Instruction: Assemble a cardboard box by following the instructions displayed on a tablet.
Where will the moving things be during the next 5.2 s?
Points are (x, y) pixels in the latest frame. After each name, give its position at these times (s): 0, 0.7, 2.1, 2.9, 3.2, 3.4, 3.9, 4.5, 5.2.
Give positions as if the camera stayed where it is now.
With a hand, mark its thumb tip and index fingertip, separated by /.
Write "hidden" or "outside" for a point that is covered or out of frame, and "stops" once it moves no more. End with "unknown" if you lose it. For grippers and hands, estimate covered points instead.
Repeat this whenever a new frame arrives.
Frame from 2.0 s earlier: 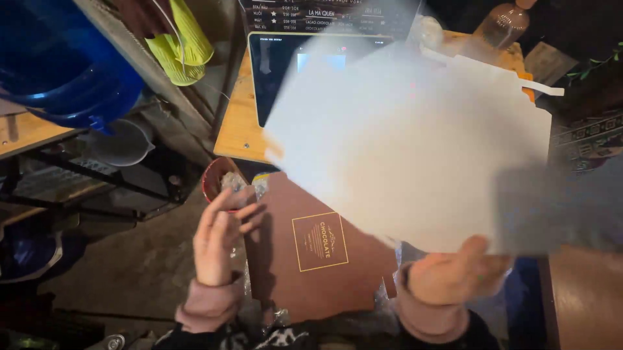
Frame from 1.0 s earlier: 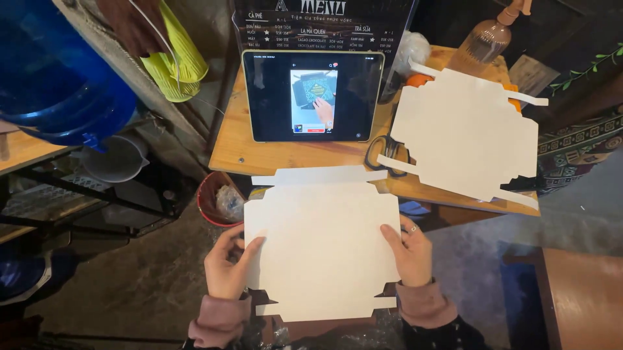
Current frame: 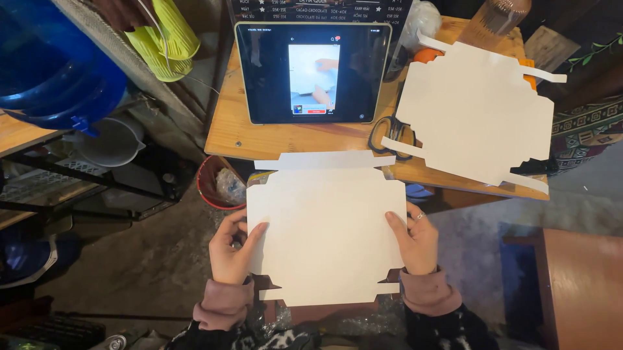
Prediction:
left hand: (264, 225)/(249, 212) (266, 196)/(246, 164) (322, 197)/(307, 179) stops
right hand: (389, 214)/(394, 204) (373, 190)/(384, 156) (335, 186)/(346, 178) stops

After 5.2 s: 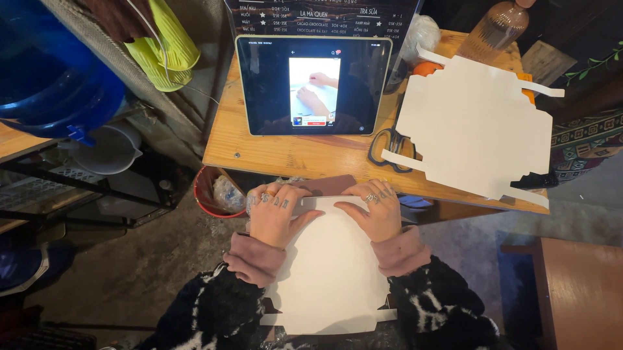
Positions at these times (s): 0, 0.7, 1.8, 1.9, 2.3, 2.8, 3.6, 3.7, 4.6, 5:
left hand: (322, 211)/(307, 195) (304, 209)/(314, 206) (309, 214)/(314, 210) (310, 219)/(313, 215) (308, 239)/(315, 224) (302, 236)/(313, 223) (312, 217)/(310, 202) (314, 216)/(311, 203) (321, 218)/(322, 215) (321, 212)/(319, 213)
right hand: (336, 200)/(345, 194) (328, 225)/(338, 197) (359, 214)/(346, 209) (356, 217)/(343, 213) (346, 237)/(344, 223) (348, 238)/(345, 222) (346, 216)/(345, 202) (345, 215)/(343, 204) (340, 214)/(339, 213) (340, 212)/(341, 210)

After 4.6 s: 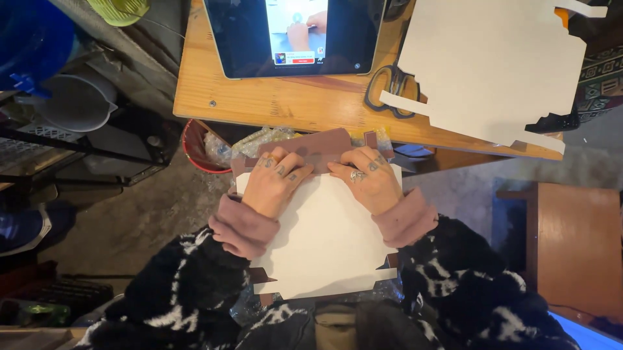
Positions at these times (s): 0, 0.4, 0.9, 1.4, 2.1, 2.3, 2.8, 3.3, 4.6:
white and brown die-cut cardboard box blank: (319, 226) (319, 225) (322, 226) (325, 235) (326, 246) (327, 247) (331, 241) (321, 230) (327, 227)
left hand: (311, 173)/(312, 169) (311, 166)/(309, 167) (309, 162)/(305, 152) (318, 180)/(313, 166) (310, 190)/(296, 186) (298, 195)/(287, 192) (266, 193)/(286, 162) (293, 178)/(300, 164) (291, 190)/(257, 129)
right hand: (331, 167)/(331, 166) (332, 165)/(333, 163) (332, 162)/(339, 146) (327, 178)/(327, 163) (360, 185)/(363, 187) (367, 185)/(365, 189) (387, 173)/(365, 144) (372, 162)/(368, 112) (341, 169)/(355, 158)

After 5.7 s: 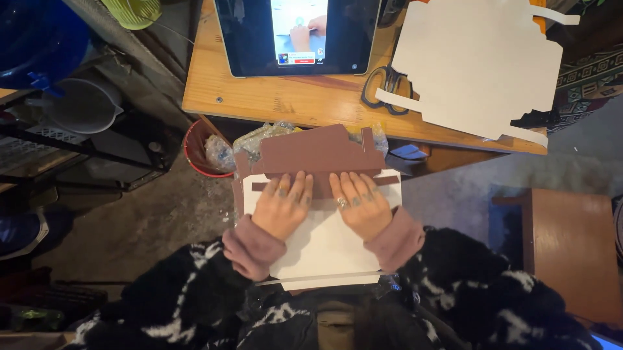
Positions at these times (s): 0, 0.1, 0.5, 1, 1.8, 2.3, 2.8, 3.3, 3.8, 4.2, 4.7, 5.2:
left hand: (300, 188)/(312, 179) (296, 196)/(313, 180) (296, 221)/(299, 174) (304, 178)/(304, 173) (307, 161)/(308, 147) (307, 160)/(304, 159) (298, 195)/(306, 163) (309, 185)/(316, 174) (316, 177)/(312, 178) (316, 171)/(312, 157) (308, 168)/(294, 141) (279, 174)/(259, 155)
right hand: (338, 190)/(331, 177) (339, 195)/(329, 177) (343, 215)/(343, 175) (342, 178)/(341, 171) (335, 162)/(337, 141) (335, 155)/(336, 151) (347, 200)/(343, 163) (335, 176)/(335, 170) (329, 175)/(331, 176) (331, 167)/(341, 154) (333, 169)/(349, 151) (363, 164)/(379, 148)

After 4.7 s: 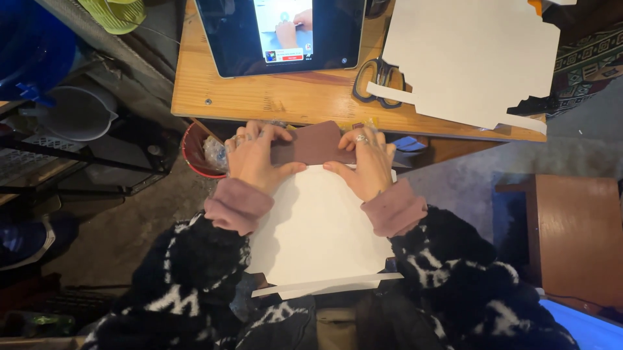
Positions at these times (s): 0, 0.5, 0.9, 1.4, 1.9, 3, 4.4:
white and brown die-cut cardboard box blank: (320, 224) (322, 226) (322, 224) (297, 149) (303, 167) (291, 173) (302, 173)
left hand: (301, 167)/(285, 141) (272, 175)/(251, 157) (306, 171)/(304, 148) (234, 167)/(218, 158) (246, 196)/(230, 170) (232, 198)/(219, 177) (244, 199)/(231, 184)
right hand: (326, 166)/(342, 147) (357, 160)/(373, 143) (374, 155)/(383, 141) (403, 174)/(413, 154) (364, 178)/(370, 152) (353, 93)/(366, 55) (359, 167)/(368, 142)

